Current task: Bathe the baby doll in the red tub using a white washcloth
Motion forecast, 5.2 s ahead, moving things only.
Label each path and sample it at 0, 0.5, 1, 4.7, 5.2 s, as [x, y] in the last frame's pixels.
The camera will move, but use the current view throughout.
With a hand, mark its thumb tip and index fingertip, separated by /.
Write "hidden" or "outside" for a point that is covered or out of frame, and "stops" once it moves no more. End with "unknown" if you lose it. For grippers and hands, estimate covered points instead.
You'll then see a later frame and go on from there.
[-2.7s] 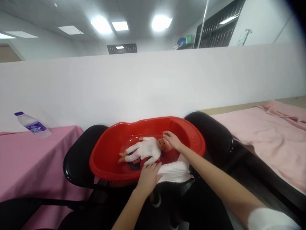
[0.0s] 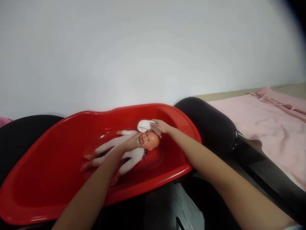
white washcloth: [146, 126] [145, 130] [145, 129] [152, 140] hidden
left hand: [145, 145]/[146, 135] [151, 147]/[148, 139] [151, 148]/[146, 142] [147, 145]/[146, 134] [148, 147]/[146, 133]
right hand: [150, 122]/[150, 125] [147, 129]/[148, 134] [147, 128]/[151, 134] [159, 147]/[149, 133] unknown

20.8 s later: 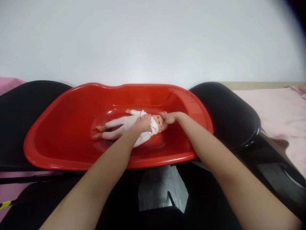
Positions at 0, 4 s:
white washcloth: [152, 125] [136, 114]
left hand: [152, 131]/[151, 118] [132, 115]/[135, 112]

